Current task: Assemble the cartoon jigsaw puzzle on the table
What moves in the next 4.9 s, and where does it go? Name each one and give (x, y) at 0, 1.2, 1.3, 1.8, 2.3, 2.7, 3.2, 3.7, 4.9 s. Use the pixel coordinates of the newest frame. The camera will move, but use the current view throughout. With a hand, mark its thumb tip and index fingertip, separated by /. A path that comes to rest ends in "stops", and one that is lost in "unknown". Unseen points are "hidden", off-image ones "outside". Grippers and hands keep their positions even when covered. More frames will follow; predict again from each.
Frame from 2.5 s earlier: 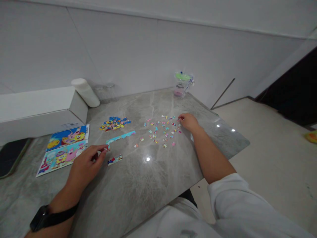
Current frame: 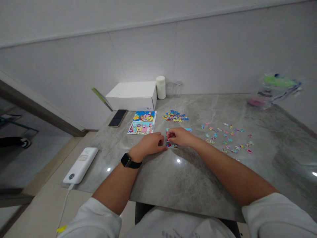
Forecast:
left hand: (166, 148)/(161, 145) (166, 147)/(163, 144) (166, 147)/(166, 143) (167, 147)/(168, 145) (166, 147)/(167, 145) (171, 143)/(169, 142) stops
right hand: (170, 140)/(168, 140) (176, 130)/(174, 130) (178, 128)/(176, 129) (188, 117)/(187, 117) (224, 119)/(221, 118) (233, 129)/(230, 128) (242, 130)/(239, 129) (254, 137)/(256, 139) (246, 146)/(254, 147)

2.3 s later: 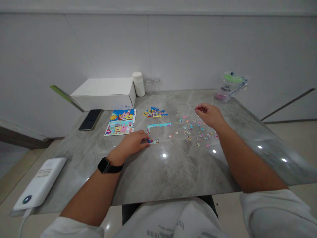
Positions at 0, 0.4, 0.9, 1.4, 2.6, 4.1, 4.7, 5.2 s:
pink and white puzzle piece: hidden hidden hidden (217, 130) (217, 131) (210, 119) (174, 142) (173, 141)
left hand: (148, 144)/(149, 141) (152, 139)/(151, 138) (151, 137)/(151, 134) (151, 137)/(151, 134) (152, 138)/(151, 136) (153, 138)/(153, 137) (159, 143)/(161, 142) (176, 153)/(175, 148)
right hand: (197, 112)/(195, 111) (205, 120)/(203, 119) (212, 120)/(210, 119) (220, 125)/(222, 126) (216, 132)/(221, 132) (211, 120)/(209, 119) (175, 141)/(174, 141) (175, 132)/(172, 131)

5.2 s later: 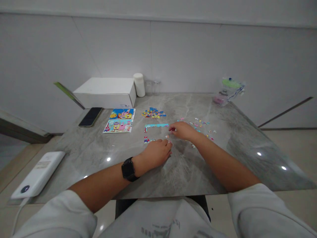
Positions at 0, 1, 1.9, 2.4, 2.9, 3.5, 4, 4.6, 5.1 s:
pale multicolored puzzle piece: (173, 133) (173, 133) (173, 133) (173, 133) (173, 133) (173, 133) (173, 131) (172, 125) (163, 139)
left hand: (171, 153)/(170, 148) (171, 157)/(171, 145) (171, 157)/(171, 144) (171, 156)/(170, 144) (171, 156)/(171, 144) (175, 162)/(176, 154) (176, 166)/(178, 159) (173, 160)/(173, 148) (178, 172)/(181, 167)
right hand: (172, 133)/(169, 132) (171, 139)/(171, 138) (171, 140)/(170, 140) (171, 139)/(169, 139) (180, 123)/(179, 123) (176, 133)/(174, 131) (176, 131)/(174, 131) (173, 125)/(171, 126) (165, 138)/(164, 138)

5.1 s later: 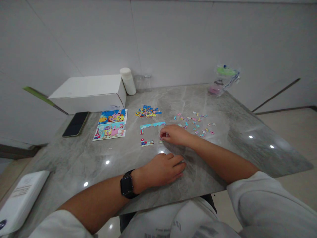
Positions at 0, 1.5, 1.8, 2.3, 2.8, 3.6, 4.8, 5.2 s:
small cream patterned puzzle piece: hidden (172, 132) (167, 134) (164, 138) stops
left hand: (182, 174)/(185, 167) (172, 161)/(169, 154) (169, 158)/(163, 148) stops
right hand: (164, 137)/(162, 138) (173, 131)/(172, 130) (169, 137)/(167, 137) (167, 138)/(164, 138) (165, 138)/(163, 138) (165, 135)/(164, 136) (170, 138)/(168, 136) (169, 137)/(168, 135)

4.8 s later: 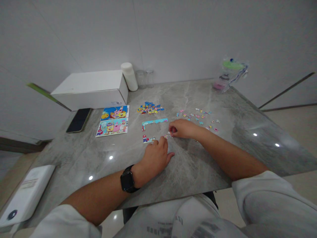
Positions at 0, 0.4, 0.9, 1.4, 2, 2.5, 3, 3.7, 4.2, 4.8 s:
left hand: (172, 155)/(166, 142) (172, 155)/(167, 144) (177, 161)/(176, 158) (177, 158)/(175, 158) (176, 158)/(176, 158) stops
right hand: (172, 135)/(170, 133) (171, 134)/(170, 132) (196, 107)/(195, 107) (215, 111)/(212, 109) (217, 119)/(214, 119) (210, 129)/(206, 128) (207, 129)/(207, 128) (211, 121)/(206, 121) (208, 129)/(204, 127) (202, 122)/(201, 121)

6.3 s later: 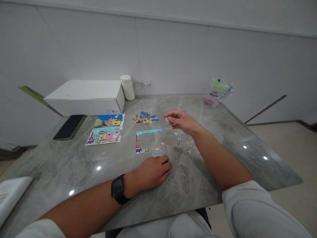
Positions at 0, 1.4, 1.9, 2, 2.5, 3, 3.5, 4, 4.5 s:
right hand: (166, 120)/(166, 118) (179, 125)/(177, 124) (186, 132)/(183, 130) (188, 132)/(183, 130) (186, 134)/(183, 132) (186, 132)/(183, 130) (199, 128)/(198, 126) (198, 126)/(197, 125) (188, 129)/(187, 128)

